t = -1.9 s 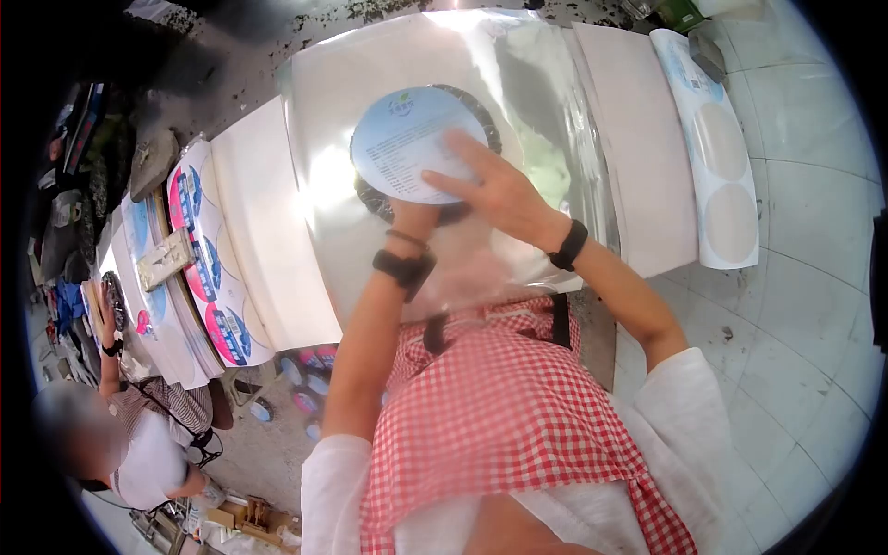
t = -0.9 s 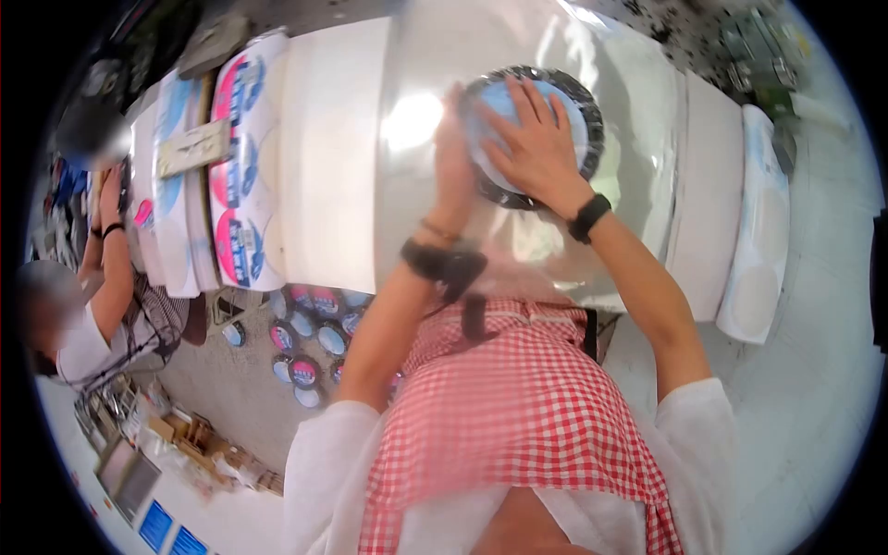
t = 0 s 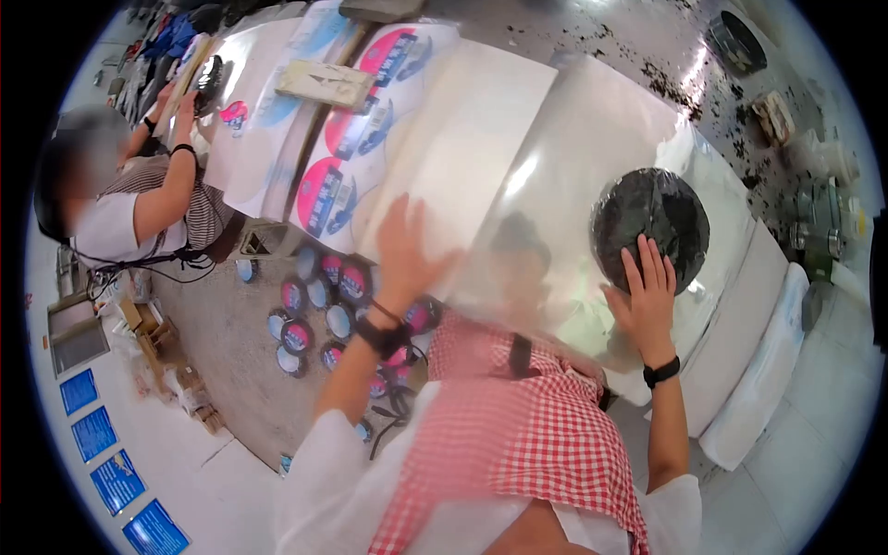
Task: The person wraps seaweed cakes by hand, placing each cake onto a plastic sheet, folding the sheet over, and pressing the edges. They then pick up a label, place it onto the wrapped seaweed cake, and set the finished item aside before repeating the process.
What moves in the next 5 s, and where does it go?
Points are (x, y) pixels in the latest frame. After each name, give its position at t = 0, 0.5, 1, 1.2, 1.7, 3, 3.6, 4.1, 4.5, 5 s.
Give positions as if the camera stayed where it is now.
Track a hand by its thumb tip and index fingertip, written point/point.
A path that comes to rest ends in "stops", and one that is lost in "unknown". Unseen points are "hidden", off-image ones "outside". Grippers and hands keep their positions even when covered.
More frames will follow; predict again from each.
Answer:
wrapped round seaweed cake: (649, 232) (649, 232) (649, 232) (649, 232) (649, 232) (648, 233) (642, 227) (638, 231) (324, 381) hidden
round pink and blue label: hidden hidden hidden hidden (400, 51) (679, 202) (680, 239) (655, 236) (325, 395) hidden
white label backing sheet: (451, 160) (459, 163) (446, 159) (424, 150) (370, 128) (370, 128) hidden hidden hidden hidden
left hand: (443, 232)/(424, 205) (446, 274)/(442, 260) (393, 246)/(375, 239) (386, 246)/(380, 229) (333, 135)/(326, 116) (614, 242)/(642, 219) (634, 262)/(659, 254) (645, 207)/(632, 169) (279, 348)/(281, 292) outside

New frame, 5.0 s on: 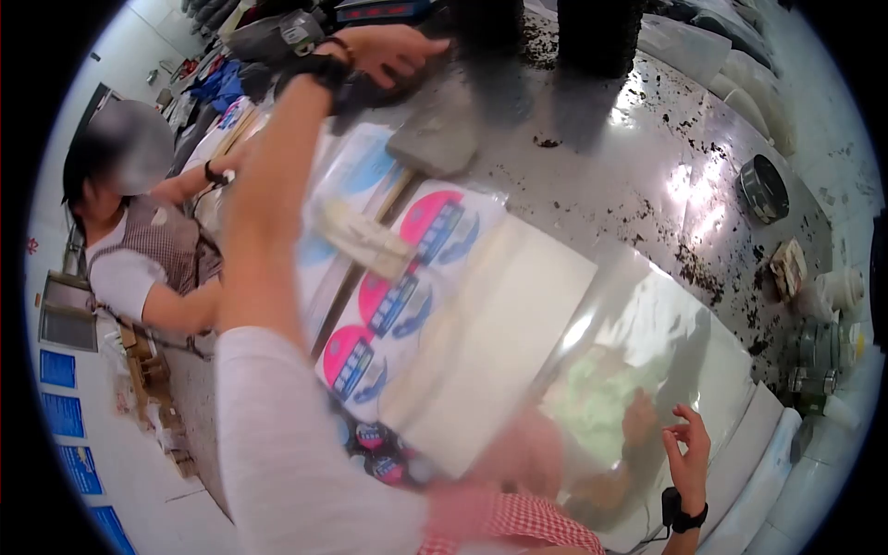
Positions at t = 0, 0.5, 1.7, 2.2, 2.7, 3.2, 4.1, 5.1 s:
round dark seaweed cake: hidden hidden (692, 227) (735, 318) (638, 433) (648, 433) stops
clear plastic wrapping sheet: hidden hidden (608, 403) (608, 403) (608, 403) (608, 403) (624, 418) (636, 402)
left hand: (447, 50)/(430, 56) (433, 91)/(407, 88) (679, 202)/(661, 180) (738, 313)/(735, 276) (597, 433)/(605, 392) (563, 477)/(581, 457) (628, 472)/(621, 476) (626, 454)/(648, 434)
right hand: (667, 436)/(678, 411) (684, 409)/(690, 390) (713, 268)/(731, 268) (766, 363)/(785, 338) (607, 476)/(628, 452) (622, 473)/(642, 450) (624, 494)/(629, 485) (635, 460)/(662, 445)

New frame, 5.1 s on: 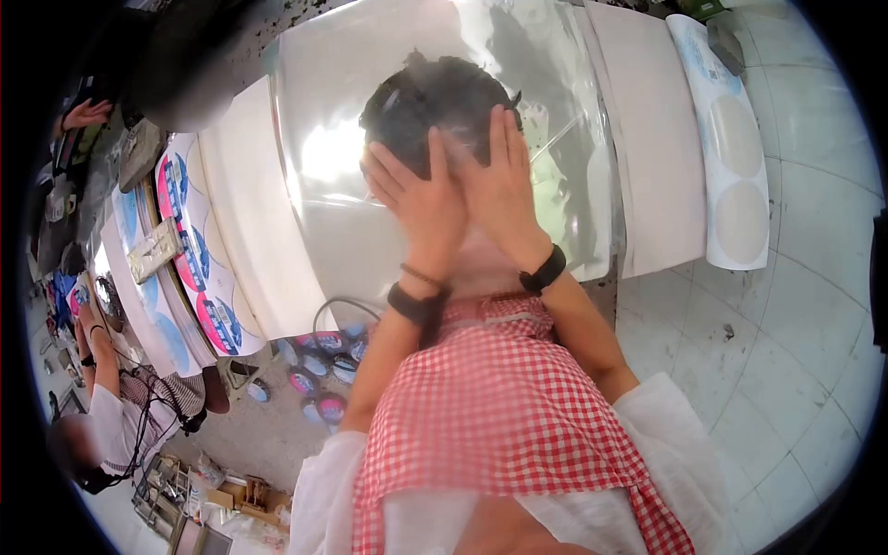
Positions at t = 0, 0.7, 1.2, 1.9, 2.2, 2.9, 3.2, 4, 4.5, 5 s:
clear plastic wrapping sheet: (443, 118) (442, 125) (437, 131) (439, 138) (428, 135) (436, 137) stops
round light blue label: (705, 58) (705, 58) (705, 58) (705, 58) (705, 58) (705, 58) (705, 58) (744, 68) (472, 109) (434, 131)
left hand: (440, 170)/(419, 129) (432, 148)/(410, 124) (450, 174)/(422, 141) (442, 123)/(433, 89) (434, 126)/(468, 96) (452, 128)/(458, 119) (454, 128)/(458, 119) (453, 128)/(452, 98) (458, 142)/(445, 111) (462, 157)/(447, 123)
right hand: (456, 166)/(460, 125) (453, 153)/(451, 126) (446, 146)/(441, 94) (442, 133)/(429, 99) (453, 148)/(473, 92) (694, 63)/(698, 62) (697, 66)/(702, 63) (763, 58)/(771, 69) (530, 160)/(487, 132) (441, 125)/(430, 81)

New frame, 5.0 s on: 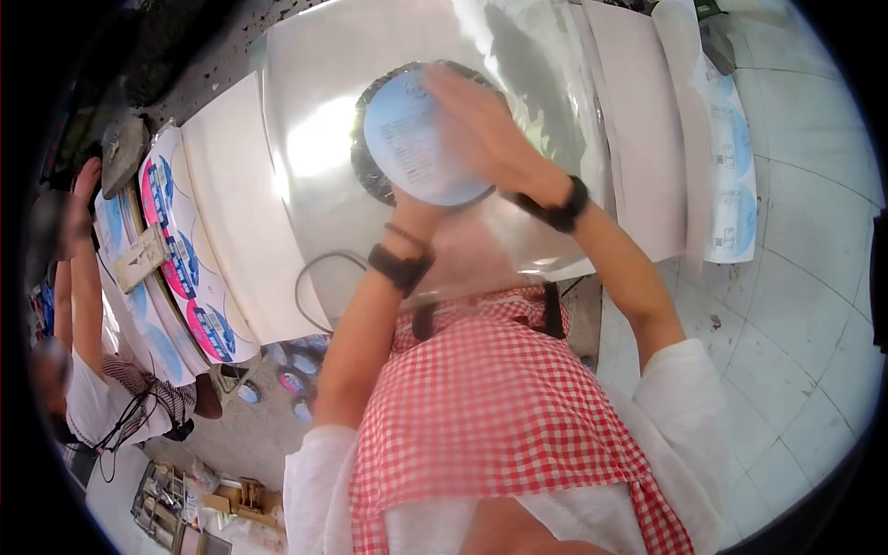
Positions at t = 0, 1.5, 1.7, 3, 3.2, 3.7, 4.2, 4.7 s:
round dark seaweed cake: (431, 136) (422, 165) (430, 157) (430, 157) (430, 157) (432, 149) (424, 148) (324, 278)
clear plastic wrapping sheet: (431, 136) (422, 165) (430, 157) (430, 157) (430, 157) (432, 149) (424, 148) (324, 278)
round pink and blue label: (209, 330) (209, 330) (209, 330) (209, 330) (191, 331) (97, 394) (420, 158) (308, 294)
left hand: (455, 159)/(440, 124) (289, 349)/(286, 335) (237, 329)/(222, 330) (224, 326)/(215, 325) (199, 342)/(203, 337) (138, 404)/(131, 397) (444, 233)/(438, 183) (274, 289)/(249, 230)
right hand: (439, 130)/(427, 84) (421, 216)/(402, 167) (420, 208)/(401, 164) (422, 206)/(400, 165) (428, 208)/(407, 160) (468, 170)/(487, 102) (488, 165)/(491, 109) (428, 258)/(376, 186)

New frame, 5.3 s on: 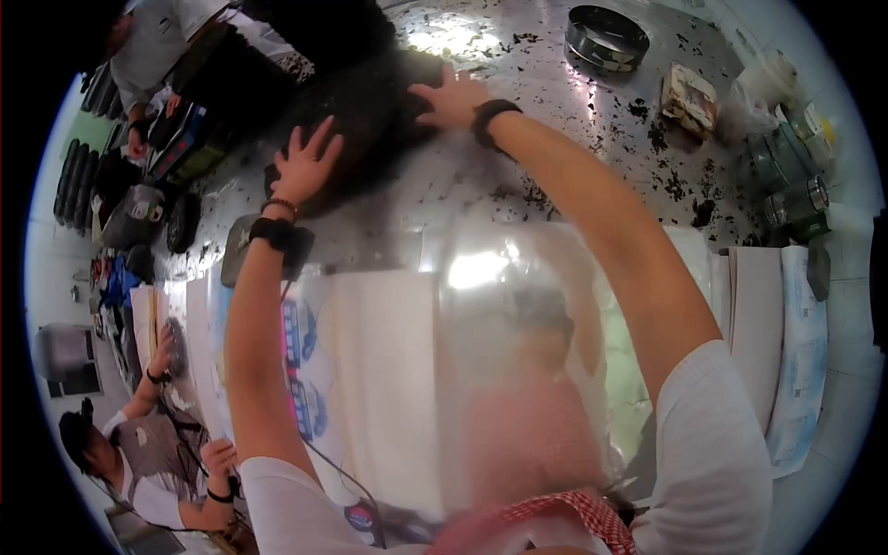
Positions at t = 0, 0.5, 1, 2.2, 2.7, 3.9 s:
pile of dark seaweed cakes: (358, 122) (518, 126) (614, 164) hidden hidden hidden
clear plastic wrapping sheet: (569, 368) (569, 368) (569, 368) (569, 368) (572, 384) (581, 390)
left hand: (335, 148)/(326, 123) (504, 137)/(491, 104) (523, 272)/(528, 205) (501, 516)/(496, 511) (501, 503)/(500, 490) (586, 448)/(572, 422)
right hand: (417, 120)/(410, 88) (607, 158)/(598, 111) (606, 153)/(598, 129) (581, 472)/(586, 448) (580, 471)/(587, 444) (631, 500)/(656, 476)

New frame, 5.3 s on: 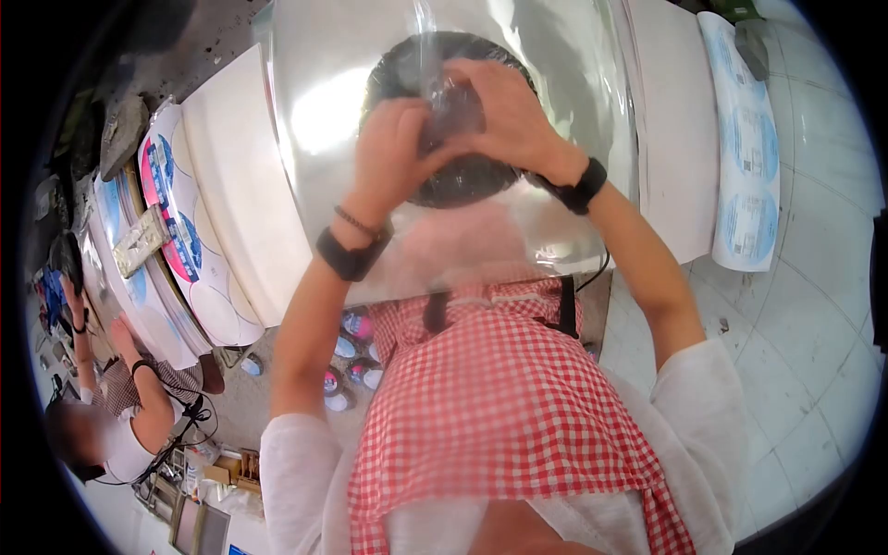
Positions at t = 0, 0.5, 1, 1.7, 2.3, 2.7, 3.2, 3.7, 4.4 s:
clear plastic wrapping sheet: (452, 114) (449, 124) (444, 122) (452, 122) (452, 122) (452, 122) (452, 122) (444, 134) (448, 121)
round light blue label: (751, 228) (751, 228) (751, 228) (751, 228) (746, 228) (704, 132) (448, 127) (439, 131) (444, 126)
left hand: (461, 154)/(429, 115) (464, 155)/(437, 110) (450, 116)/(489, 80) (475, 109)/(487, 85) (468, 106)/(467, 75) (474, 113)/(466, 72) (473, 143)/(456, 109) (355, 134)/(350, 93) (413, 170)/(393, 135)
right hand: (451, 134)/(449, 86) (450, 122)/(442, 93) (471, 143)/(491, 83) (726, 228)/(728, 227) (765, 243)/(766, 243) (683, 194)/(692, 169) (500, 177)/(476, 122) (396, 138)/(390, 89) (506, 128)/(542, 75)

